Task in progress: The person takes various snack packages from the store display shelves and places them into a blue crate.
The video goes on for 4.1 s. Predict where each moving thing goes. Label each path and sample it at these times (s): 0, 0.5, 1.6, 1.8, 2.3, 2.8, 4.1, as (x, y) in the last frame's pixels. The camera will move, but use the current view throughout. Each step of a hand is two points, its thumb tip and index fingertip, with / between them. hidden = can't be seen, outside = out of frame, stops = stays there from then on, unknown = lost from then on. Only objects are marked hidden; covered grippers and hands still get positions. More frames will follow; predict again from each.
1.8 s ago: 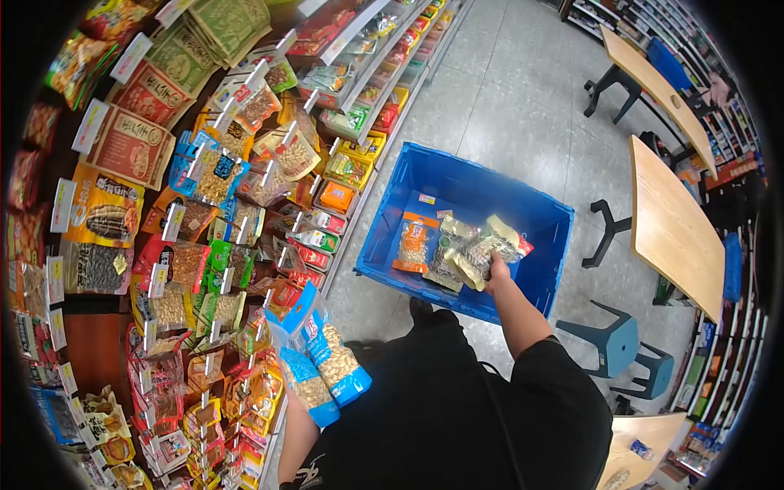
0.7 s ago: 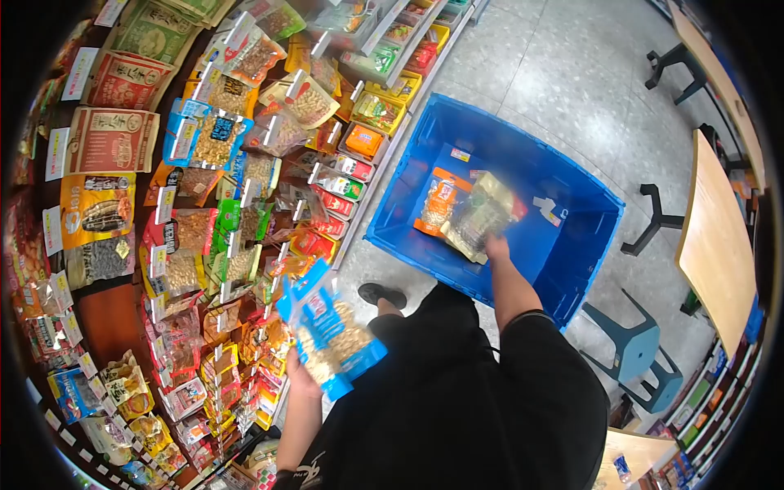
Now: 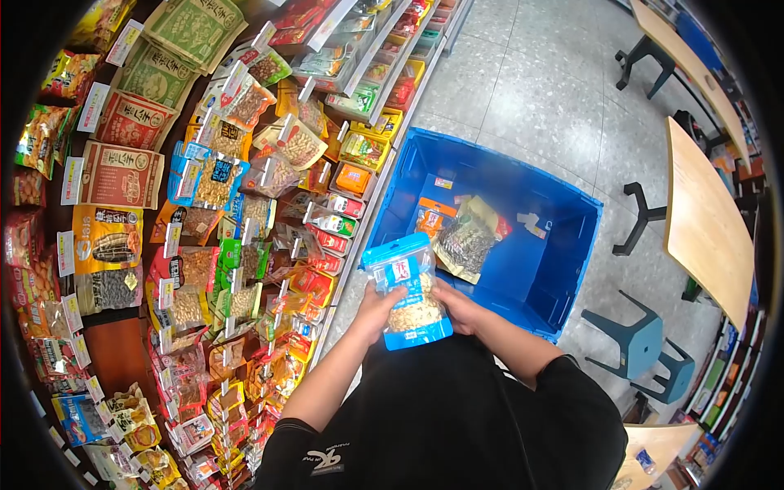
pair of blue peanut bags: (408, 292) (425, 251) (428, 229) (434, 218) stops
gold and pink bag of black seeds: (110, 289) (110, 289) (110, 289) (110, 289) (110, 289) (117, 292) (125, 315)
left hand: (402, 288)/(390, 274) (394, 291)/(382, 262) (350, 384)/(337, 375) (352, 385)/(338, 376) (252, 364)/(248, 356) (116, 338)/(106, 341) (109, 363)/(105, 348)
right hand: (428, 288)/(418, 281) (453, 255)/(420, 258) (432, 247)/(450, 238) (450, 255)/(461, 250) (459, 271)/(460, 269) (360, 285)/(360, 280) (294, 342)/(293, 336)

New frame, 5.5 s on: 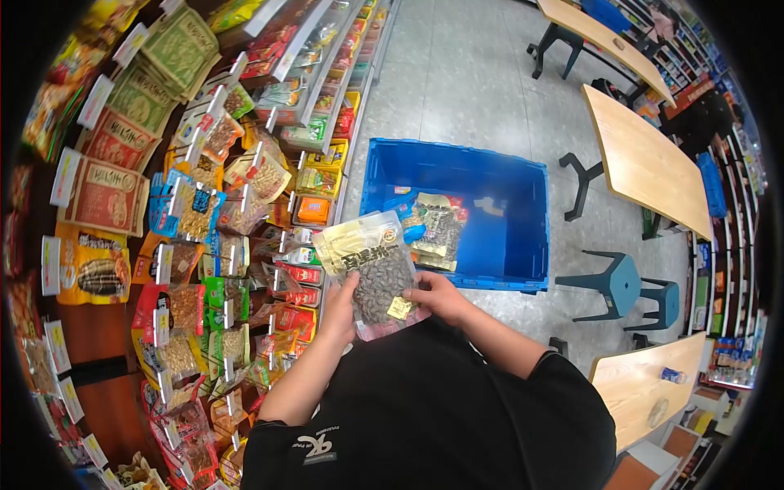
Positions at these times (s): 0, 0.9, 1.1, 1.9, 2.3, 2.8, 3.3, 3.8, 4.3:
gold and pink bag of black seeds: (371, 274) (365, 287) (369, 289) (397, 269) (468, 236) (476, 243) (477, 244) (480, 247) (482, 237)
gold and pink bag of black seeds: (377, 279) (481, 228) (477, 234) (489, 208) hidden hidden hidden hidden hidden
left hand: (356, 274)/(360, 266) (388, 265)/(376, 256) (391, 265)/(379, 258) (427, 236)/(417, 227) (411, 253)/(399, 249) (352, 377)/(346, 378) (354, 362)/(348, 359) (169, 356)/(154, 350) (92, 319)/(84, 317)
right hand: (406, 293)/(404, 288) (483, 238)/(489, 239) (480, 246)/(487, 247) (462, 219)/(452, 225) (486, 223)/(482, 221) (482, 238)/(483, 237) (478, 244)/(483, 241) (461, 264)/(470, 247) (447, 267)/(457, 254)

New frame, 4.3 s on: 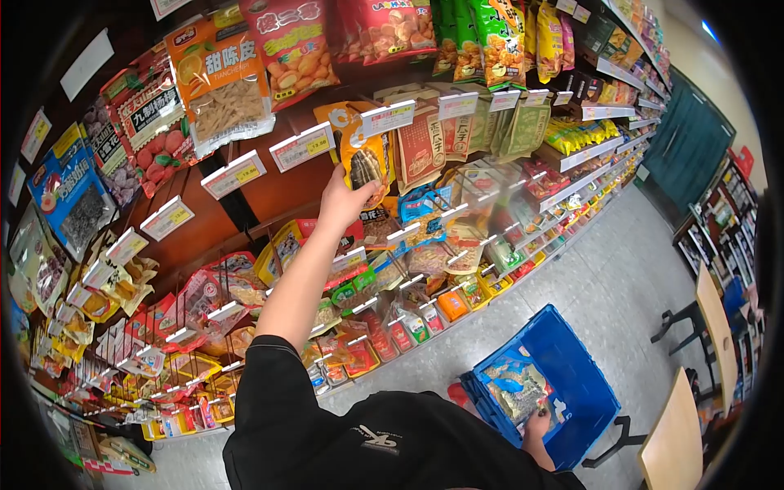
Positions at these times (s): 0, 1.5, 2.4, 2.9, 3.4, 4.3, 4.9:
yellow sunflower seed bag: (361, 153) (408, 192) (535, 385) (568, 401) (577, 410) (557, 427) (555, 422)
left hand: (373, 181)/(353, 167) (386, 202)/(394, 193) (535, 387)/(536, 383) (573, 403)/(570, 399) (561, 424)/(549, 411) (476, 427)/(465, 419) (469, 439)/(459, 432)
right hand: (533, 411)/(544, 409) (501, 384)/(507, 378) (542, 413)/(532, 401) (571, 432)/(559, 423) (575, 425)/(565, 425) (546, 437)/(546, 446) (544, 437)/(544, 441)

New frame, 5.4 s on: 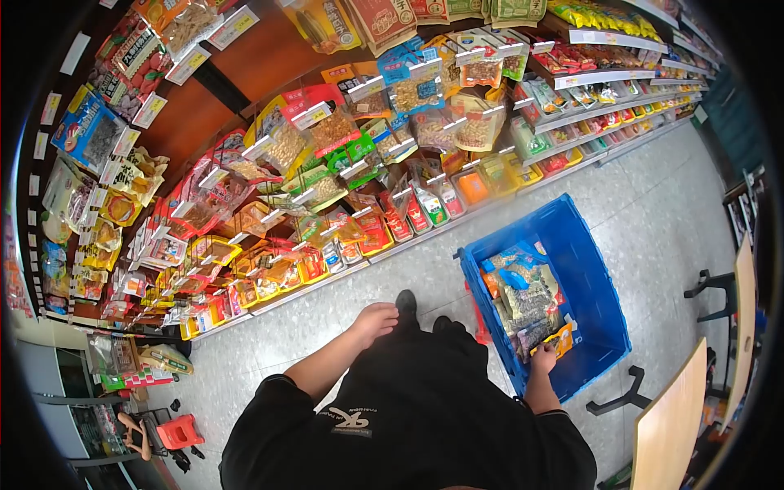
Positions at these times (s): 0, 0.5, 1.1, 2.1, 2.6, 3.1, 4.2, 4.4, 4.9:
yellow-edged peanut bags: (277, 141) (277, 141) (277, 141) (281, 138) (284, 142) (285, 146) (284, 162) (286, 167) (289, 175)
left hand: (395, 309)/(394, 306) (323, 293)/(324, 292) (299, 284)/(295, 291) (272, 141)/(259, 143) (276, 143)/(259, 140) (269, 156)/(262, 151) (246, 168)/(249, 160) (246, 174)/(249, 166) (247, 186)/(251, 175)
right hand: (540, 345)/(540, 344) (514, 296)/(524, 291) (390, 248)/(387, 239) (416, 208)/(418, 209) (415, 221)/(416, 221) (411, 238)/(411, 237) (408, 284)/(408, 281) (405, 289)/(405, 287) (398, 297)/(399, 295)

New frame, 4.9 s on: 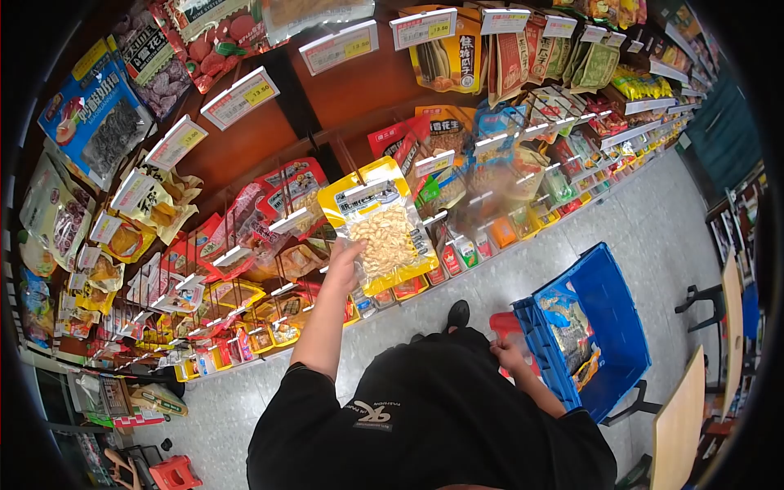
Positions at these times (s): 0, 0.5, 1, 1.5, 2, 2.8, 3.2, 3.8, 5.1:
yellow-edged peanut bags: (379, 225) (387, 234) (385, 233) (388, 235) (444, 289) (529, 345) (562, 346) (586, 354) (577, 348)
left hand: (364, 243)/(358, 227) (366, 253)/(359, 237) (368, 251)/(359, 232) (371, 254)/(358, 234) (428, 296)/(427, 276) (569, 352)/(562, 336) (611, 360)/(605, 335) (559, 334)/(542, 326) (341, 260)/(320, 254)
right hand: (491, 350)/(490, 348) (487, 355)/(486, 352) (487, 358)/(486, 354) (488, 358)/(488, 354) (503, 328)/(498, 324) (587, 358)/(588, 342) (616, 364)/(606, 353) (612, 361)/(611, 361) (587, 358)/(593, 355)

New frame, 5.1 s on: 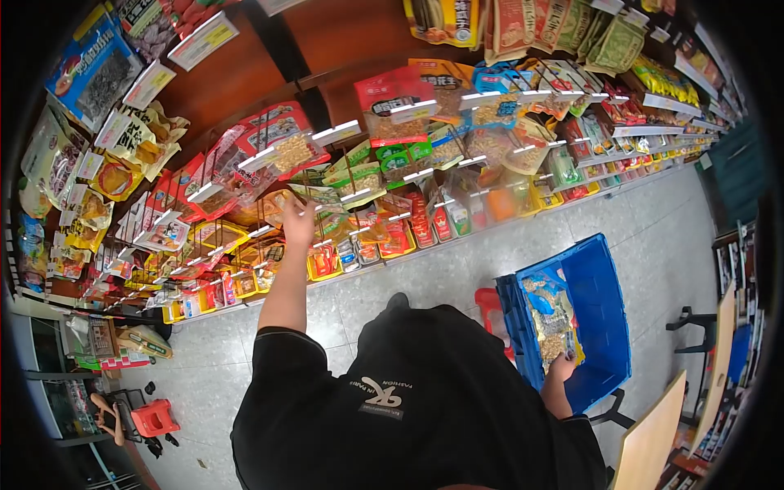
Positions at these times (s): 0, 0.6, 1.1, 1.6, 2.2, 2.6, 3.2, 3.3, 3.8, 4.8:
red-edged peanut bag: (282, 142) (287, 140) (297, 138) (289, 148) (293, 197) (316, 219) (475, 265) (496, 279) (581, 316) (566, 342)
left hand: (312, 205)/(294, 198) (275, 148)/(259, 142) (280, 148)/(270, 141) (267, 158)/(269, 152) (260, 194)/(261, 178) (292, 212)/(293, 193) (476, 244)/(479, 237) (506, 259)/(507, 249) (558, 314)/(555, 276) (430, 337)/(409, 306)
right hand: (563, 354)/(571, 352) (531, 354)/(540, 351) (520, 363)/(529, 361) (506, 345)/(514, 345) (494, 338)/(503, 336) (489, 328)/(495, 325) (519, 297)/(502, 286) (529, 316)/(519, 302) (587, 346)/(587, 337) (558, 361)/(559, 361)

